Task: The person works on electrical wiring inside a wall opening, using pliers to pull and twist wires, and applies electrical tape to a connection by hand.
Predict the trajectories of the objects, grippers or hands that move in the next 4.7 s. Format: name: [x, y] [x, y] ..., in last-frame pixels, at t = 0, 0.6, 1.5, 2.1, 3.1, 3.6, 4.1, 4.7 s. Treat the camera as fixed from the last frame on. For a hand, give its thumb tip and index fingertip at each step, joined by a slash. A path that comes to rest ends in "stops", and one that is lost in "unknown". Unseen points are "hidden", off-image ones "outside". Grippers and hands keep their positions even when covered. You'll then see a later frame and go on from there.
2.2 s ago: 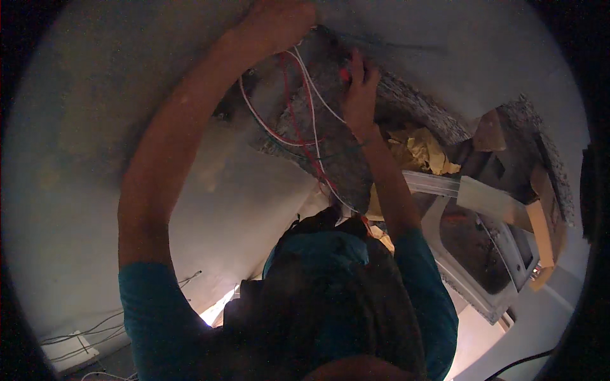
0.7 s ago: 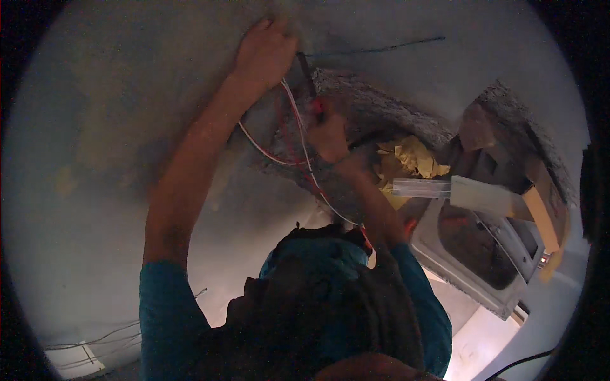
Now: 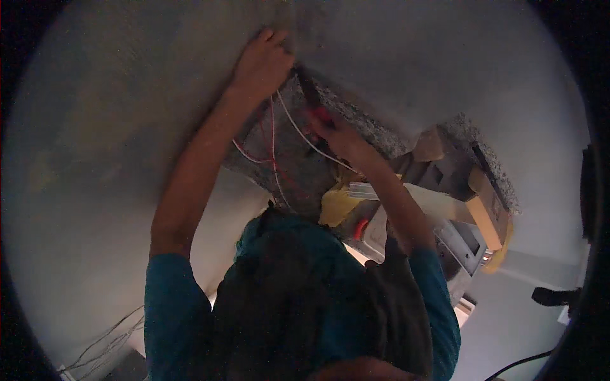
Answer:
pliers with red and black handles: [318, 111] [314, 115] [312, 112] [319, 103] [304, 104] [305, 98] [303, 99] [293, 114]
left hand: [283, 65]/[281, 62] [275, 68]/[267, 65] [277, 59]/[281, 50] [275, 66]/[280, 56] [275, 56]/[273, 50] [281, 58]/[279, 51] [280, 59]/[279, 52] [280, 60]/[277, 58]
right hand: [310, 118]/[309, 119] [308, 121]/[308, 119] [306, 120]/[308, 118] [316, 105]/[307, 120] [304, 111]/[315, 88] [306, 106]/[315, 80] [299, 105]/[310, 81] [284, 117]/[286, 119]

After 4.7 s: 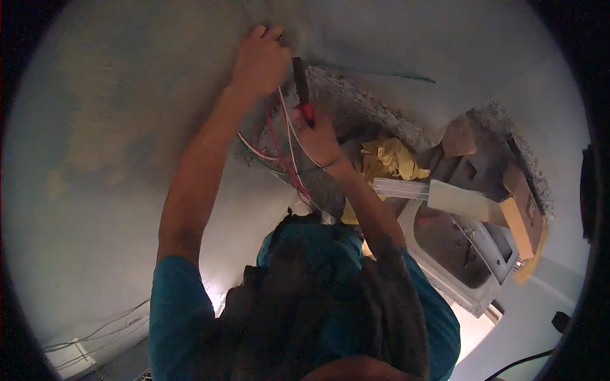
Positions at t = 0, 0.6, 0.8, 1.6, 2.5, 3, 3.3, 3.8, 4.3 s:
pliers with red and black handles: [306, 108] [315, 100] [322, 101] [356, 168] [358, 128] [406, 122] [378, 103] hidden hidden
green wire: [367, 71] [356, 78] [347, 76] [311, 71] [307, 111] [341, 108] [354, 95] [383, 73] [381, 69]
left hand: [281, 54]/[279, 52] [281, 59]/[279, 58] [279, 61]/[280, 57] [289, 65]/[299, 65] [290, 78]/[291, 68] [312, 85]/[307, 80] [318, 81]/[315, 72] [317, 55]/[318, 59] [309, 50]/[311, 55]
right hand: [295, 111]/[300, 113] [302, 107]/[304, 121] [319, 102]/[311, 111] [342, 172]/[350, 169] [362, 142]/[355, 129] [403, 131]/[400, 119] [377, 115]/[378, 98] unknown

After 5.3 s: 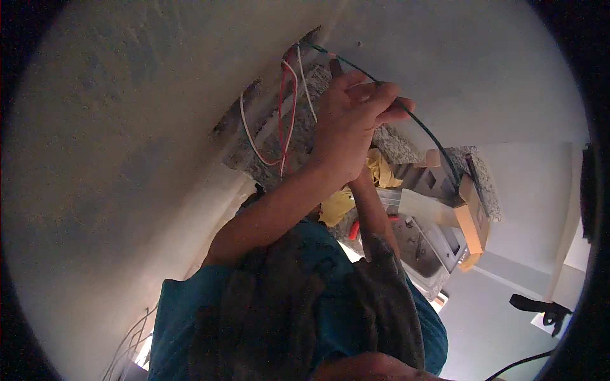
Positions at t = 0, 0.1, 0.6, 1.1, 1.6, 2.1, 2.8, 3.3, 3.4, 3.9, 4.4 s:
pliers with red and black handles: hidden hidden hidden hidden [352, 96] [351, 105] [361, 95] [355, 106] [355, 109] [352, 113] [349, 114]
green wire: [400, 103] [397, 103] [404, 97] [393, 89] [367, 102] [356, 114] [344, 16] [397, 63] [398, 59] [418, 73] [427, 65]
left hand: [392, 89]/[383, 87] [387, 89]/[374, 81] [389, 86]/[382, 86] [381, 83]/[373, 80] [338, 27]/[358, 22] [314, 68]/[322, 49] [321, 43]/[319, 42] [313, 52]/[321, 41] [316, 56]/[324, 43] [323, 57]/[325, 49] [320, 35]/[324, 39]

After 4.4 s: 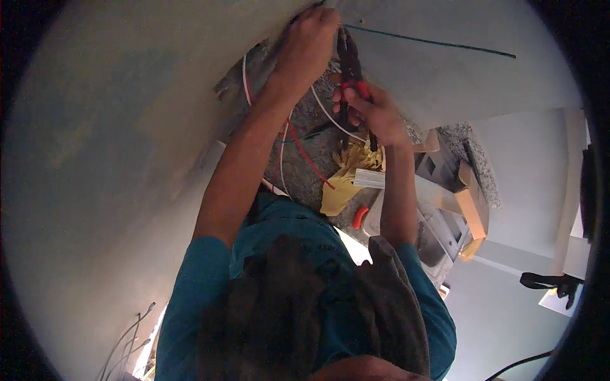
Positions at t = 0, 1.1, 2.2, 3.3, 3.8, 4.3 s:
pliers with red and black handles: [355, 88] [352, 89] [363, 88] [384, 65] stops
green wire: [427, 41] [423, 47] [426, 48] [429, 48] [431, 51] [429, 57]
left hand: [329, 5]/[328, 15] [327, 28]/[330, 21] [326, 30]/[333, 23] [325, 21]/[332, 13] stops
right hand: [347, 89]/[336, 82] [347, 91]/[329, 86] [352, 97]/[349, 86] [386, 74]/[399, 56] [389, 66]/[400, 48] [387, 65]/[397, 49]

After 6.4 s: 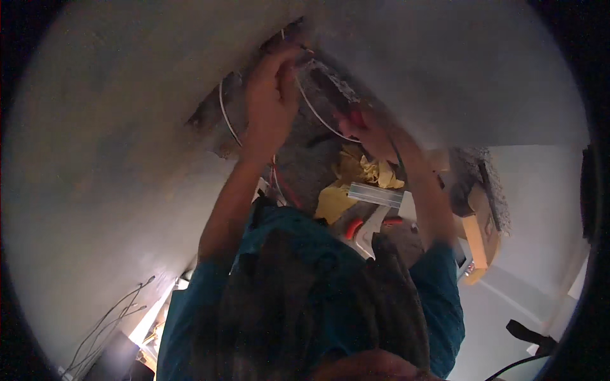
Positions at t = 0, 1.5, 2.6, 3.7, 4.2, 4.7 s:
pliers with red and black handles: [353, 115] [330, 192] [340, 200] [339, 209] stops
green wire: [367, 97] [350, 99] stops
left hand: [298, 72]/[303, 55] [324, 132]/[333, 135] [314, 204]/[316, 211] [250, 260]/[248, 250] [238, 261]/[238, 250] [260, 264]/[261, 254]
right hand: [338, 118]/[346, 125] [329, 203]/[333, 188] [322, 218]/[321, 211] [268, 245]/[274, 241] [281, 258]/[284, 255] [282, 257]/[284, 252]

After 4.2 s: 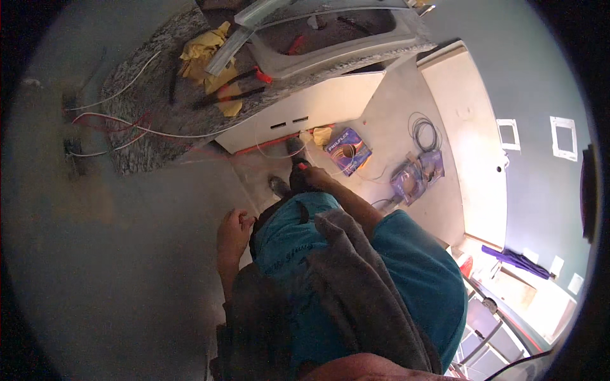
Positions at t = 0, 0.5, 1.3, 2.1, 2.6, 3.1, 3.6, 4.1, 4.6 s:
left hand: [252, 219]/[243, 213] [272, 198]/[266, 193] [263, 187]/[260, 184] [245, 202]/[239, 199] [246, 205]/[241, 204] [263, 193]/[258, 189] [313, 192]/[315, 182] [308, 185]/[300, 183] [309, 164]/[305, 164]
right hand: [306, 180]/[307, 176] [306, 179]/[303, 175] [326, 190]/[322, 185] [317, 184]/[313, 182] [319, 181]/[316, 181] [328, 191]/[327, 191] [320, 197]/[317, 196] [316, 191]/[314, 188] [298, 184]/[294, 175]

